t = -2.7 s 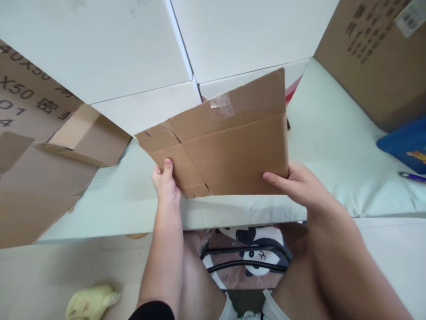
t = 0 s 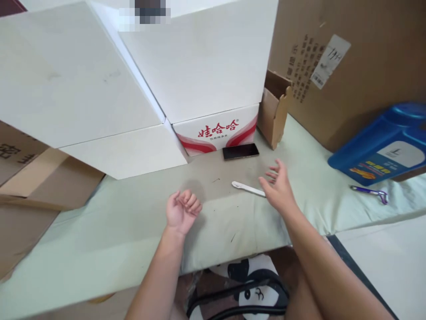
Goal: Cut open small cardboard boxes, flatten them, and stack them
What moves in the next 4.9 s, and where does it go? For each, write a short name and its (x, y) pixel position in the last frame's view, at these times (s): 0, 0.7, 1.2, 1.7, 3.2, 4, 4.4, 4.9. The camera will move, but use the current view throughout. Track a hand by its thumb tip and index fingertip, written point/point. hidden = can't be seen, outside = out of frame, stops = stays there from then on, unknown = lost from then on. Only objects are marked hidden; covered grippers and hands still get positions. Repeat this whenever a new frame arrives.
small brown cardboard box: (274, 109) (275, 111) (271, 123) stops
small brown cardboard box: (57, 180) (57, 180) (57, 180) (57, 180) (129, 211) (161, 219) (170, 221) (160, 212)
left hand: (182, 192)/(180, 206) (154, 198)/(153, 210) (157, 199)/(154, 212) (102, 234)/(93, 252) (24, 279)/(18, 301) unknown
right hand: (259, 177)/(268, 162) (261, 137)/(269, 126) (268, 171)/(266, 164) (213, 199)/(213, 199) (143, 242)/(142, 247) (201, 258)/(211, 276) (200, 306)/(209, 295) (195, 261)/(193, 250)

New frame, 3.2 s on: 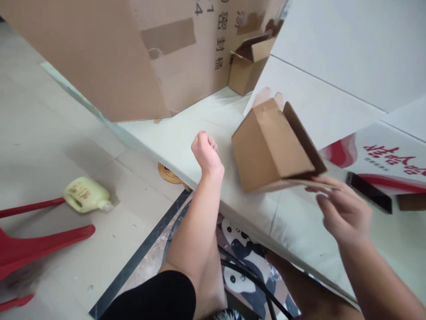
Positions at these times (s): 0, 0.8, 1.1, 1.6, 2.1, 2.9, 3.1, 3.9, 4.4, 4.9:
small brown cardboard box: (274, 149) (382, 203) (367, 206) (352, 188) (350, 185) (362, 194) (357, 192) (320, 196) (332, 197) (321, 197)
right hand: (316, 195)/(309, 196) outside/(421, 295) (412, 308)/(378, 293) (405, 267)/(374, 247) (409, 258)/(397, 258) (422, 242)/(409, 240) (401, 239)/(385, 230) (365, 236)/(346, 232) (398, 245)/(360, 229) (380, 233)/(412, 213)

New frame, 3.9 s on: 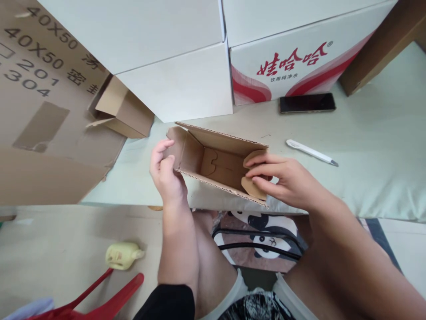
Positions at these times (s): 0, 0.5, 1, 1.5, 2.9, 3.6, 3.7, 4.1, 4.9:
left hand: (172, 157)/(172, 144) (166, 148)/(189, 150) (195, 148)/(183, 138) (191, 148)/(191, 141) (190, 149)/(190, 147) (192, 147)/(184, 141) (193, 147)/(187, 140) (193, 148)/(189, 138) (191, 149)/(189, 137)
right hand: (255, 177)/(246, 182) (259, 176)/(245, 175) (262, 167)/(265, 135) (249, 208)/(239, 171) (247, 197)/(240, 163) (248, 199)/(245, 155) (248, 198)/(244, 159) (247, 198)/(244, 161) (251, 196)/(246, 158)

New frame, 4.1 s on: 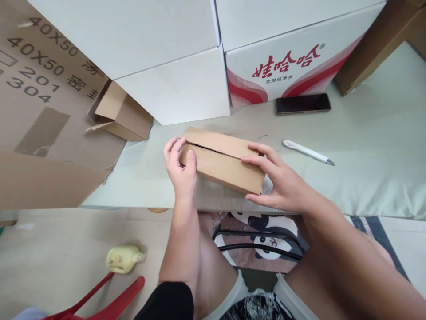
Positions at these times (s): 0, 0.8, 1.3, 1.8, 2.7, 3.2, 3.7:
small brown cardboard box: (223, 160) (223, 160) (223, 160) (223, 161) (239, 171) (250, 176) (248, 176)
left hand: (191, 150)/(186, 140) (189, 151)/(186, 139) (191, 152)/(188, 145) (189, 153)/(185, 142) (190, 159)/(197, 144) (202, 158)/(200, 139) (201, 156)/(202, 146)
right hand: (244, 198)/(240, 162) (248, 196)/(242, 159) (248, 191)/(242, 158) (249, 186)/(241, 165) (267, 176)/(283, 129) (285, 153)/(276, 130) (284, 149)/(284, 123)

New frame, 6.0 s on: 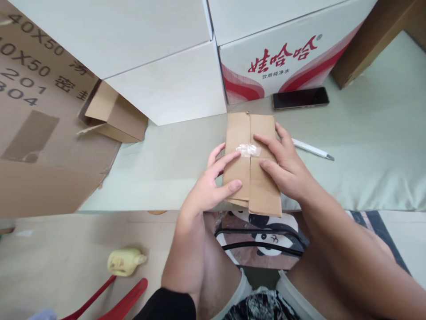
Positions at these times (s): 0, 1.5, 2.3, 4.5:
small brown cardboard box: (253, 163) (242, 157) (246, 158) (239, 161)
white utility knife: (311, 149) (311, 149) (297, 141) (292, 155)
left hand: (246, 183)/(240, 154) (216, 197)/(230, 184) (248, 184)/(249, 166) (245, 192)/(250, 168)
right hand: (258, 162)/(252, 139) (251, 168)/(247, 162) (302, 142)/(299, 132) (264, 143)/(265, 158)

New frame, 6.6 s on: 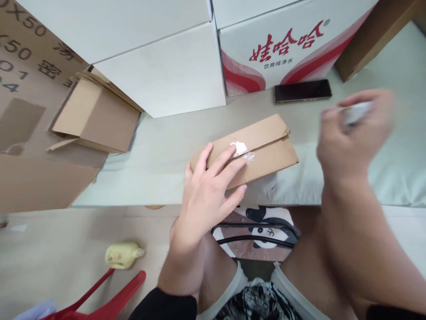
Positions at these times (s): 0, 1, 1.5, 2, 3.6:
small brown cardboard box: (245, 153) (243, 157) (246, 160) (268, 161) (275, 151)
left hand: (241, 184)/(245, 160) (196, 157)/(206, 144) (191, 166)/(215, 154) (201, 191)/(233, 175) (220, 212)/(203, 150)
right hand: (323, 115)/(328, 112) (277, 151)/(265, 155) (290, 139)/(269, 154) (340, 142)/(293, 154) (363, 111)/(320, 121)

